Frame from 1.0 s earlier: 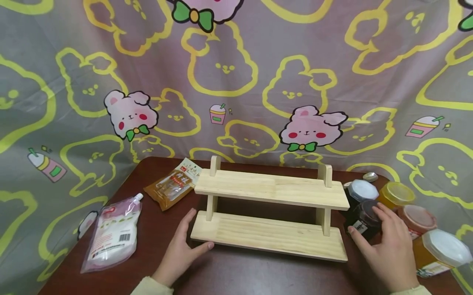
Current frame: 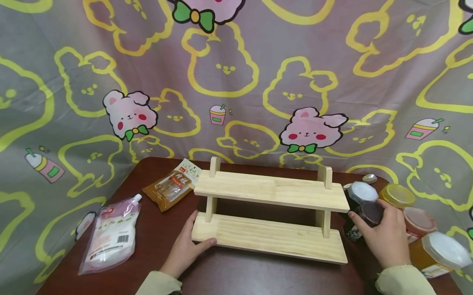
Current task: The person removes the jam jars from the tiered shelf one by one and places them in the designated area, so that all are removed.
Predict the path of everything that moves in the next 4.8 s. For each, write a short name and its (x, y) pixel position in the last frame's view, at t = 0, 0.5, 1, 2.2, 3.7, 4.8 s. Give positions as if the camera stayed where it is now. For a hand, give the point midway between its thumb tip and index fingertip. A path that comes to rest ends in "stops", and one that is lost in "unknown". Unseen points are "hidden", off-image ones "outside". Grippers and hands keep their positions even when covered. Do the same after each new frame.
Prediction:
dark jam jar with dark lid: (364, 220) (364, 220) (363, 221) (370, 213) (354, 191) (319, 182)
right hand: (368, 209) (370, 206) (370, 207) (371, 193) (351, 170) (312, 163)

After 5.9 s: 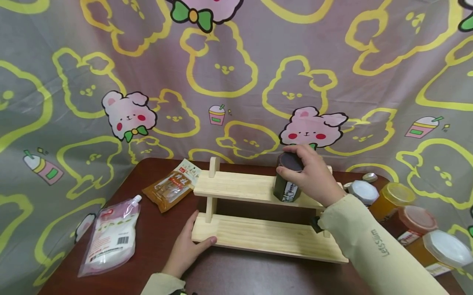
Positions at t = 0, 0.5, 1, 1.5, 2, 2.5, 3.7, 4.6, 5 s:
dark jam jar with dark lid: (288, 177) (276, 176) stops
right hand: (280, 159) (267, 159) (264, 158) (272, 158) (287, 158) (308, 158) (355, 171) (360, 184) (364, 190)

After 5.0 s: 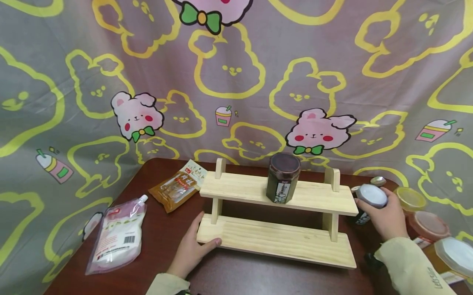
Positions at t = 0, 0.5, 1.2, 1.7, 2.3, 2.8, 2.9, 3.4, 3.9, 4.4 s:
dark jam jar with white lid: (367, 203) (367, 202) (367, 203) (371, 203) (381, 202) (387, 200) (389, 199) (388, 199) (382, 194) (372, 194)
right hand: (372, 194) (370, 200) (369, 206) (370, 205) (374, 201) (380, 196) (382, 194) (380, 193) (379, 192) (366, 191)

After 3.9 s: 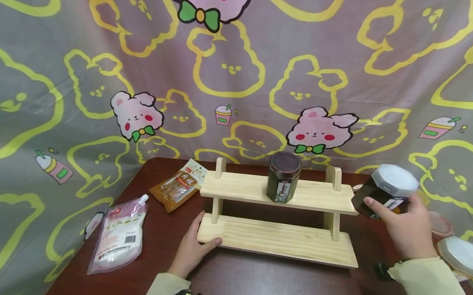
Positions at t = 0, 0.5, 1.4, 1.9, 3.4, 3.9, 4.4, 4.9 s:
dark jam jar with white lid: (384, 192) (375, 190) (358, 188) (345, 187) (320, 182) (318, 181) (312, 179) (311, 179)
right hand: (381, 190) (368, 189) (350, 196) (337, 200) (317, 198) (315, 197) (311, 198) (309, 202)

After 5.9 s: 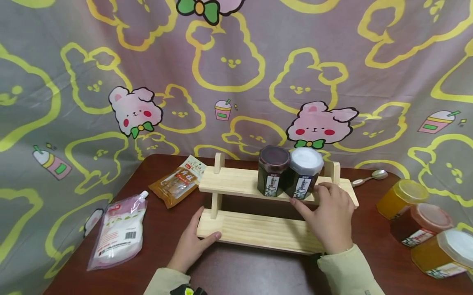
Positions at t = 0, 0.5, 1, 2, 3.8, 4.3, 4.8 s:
orange jam jar with white lid: (444, 253) (444, 253) (444, 253) (444, 253) hidden hidden (423, 250)
right hand: (303, 196) (276, 210) (265, 210) (320, 205) unknown

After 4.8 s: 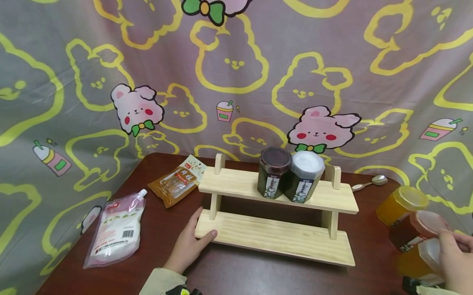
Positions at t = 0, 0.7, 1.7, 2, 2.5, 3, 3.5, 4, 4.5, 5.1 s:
orange jam jar with white lid: (421, 259) (388, 248) (370, 220) (371, 219) (387, 211) (399, 206) (400, 202) (389, 199) (381, 195) (369, 192)
right hand: (451, 235) (409, 220) (367, 222) (368, 221) (381, 212) (390, 204) (392, 198) (383, 197) (379, 194) (364, 194)

